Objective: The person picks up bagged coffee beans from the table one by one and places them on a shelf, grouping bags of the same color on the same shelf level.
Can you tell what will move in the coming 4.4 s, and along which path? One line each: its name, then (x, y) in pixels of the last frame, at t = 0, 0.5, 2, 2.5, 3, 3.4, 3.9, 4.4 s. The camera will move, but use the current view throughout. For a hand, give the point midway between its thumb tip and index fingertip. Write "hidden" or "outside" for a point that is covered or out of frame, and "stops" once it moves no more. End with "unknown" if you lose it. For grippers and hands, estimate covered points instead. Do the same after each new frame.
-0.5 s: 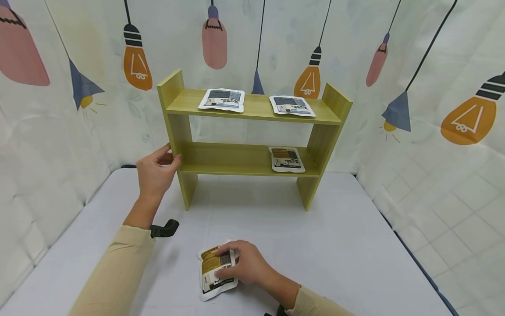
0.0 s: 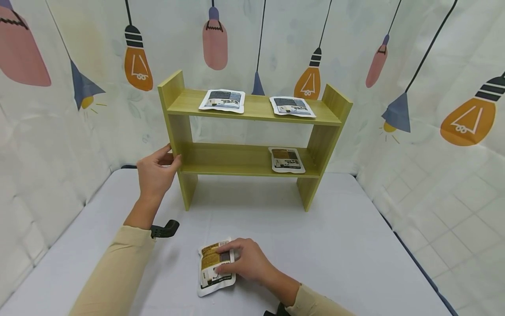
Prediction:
white and golden-brown coffee bean bag: (216, 267) (215, 257) (217, 219) (216, 206) (215, 195) (215, 188) (216, 182) (217, 177)
right hand: (206, 266) (206, 256) (212, 216) (211, 204) (210, 192) (210, 185) (211, 180) (210, 177)

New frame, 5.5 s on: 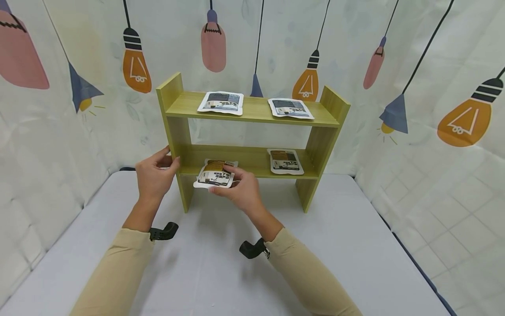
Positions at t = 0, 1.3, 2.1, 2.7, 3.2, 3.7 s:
white and golden-brown coffee bean bag: (217, 173) (219, 167) (220, 163) stops
right hand: (207, 179) (210, 171) (208, 173) (208, 170) stops

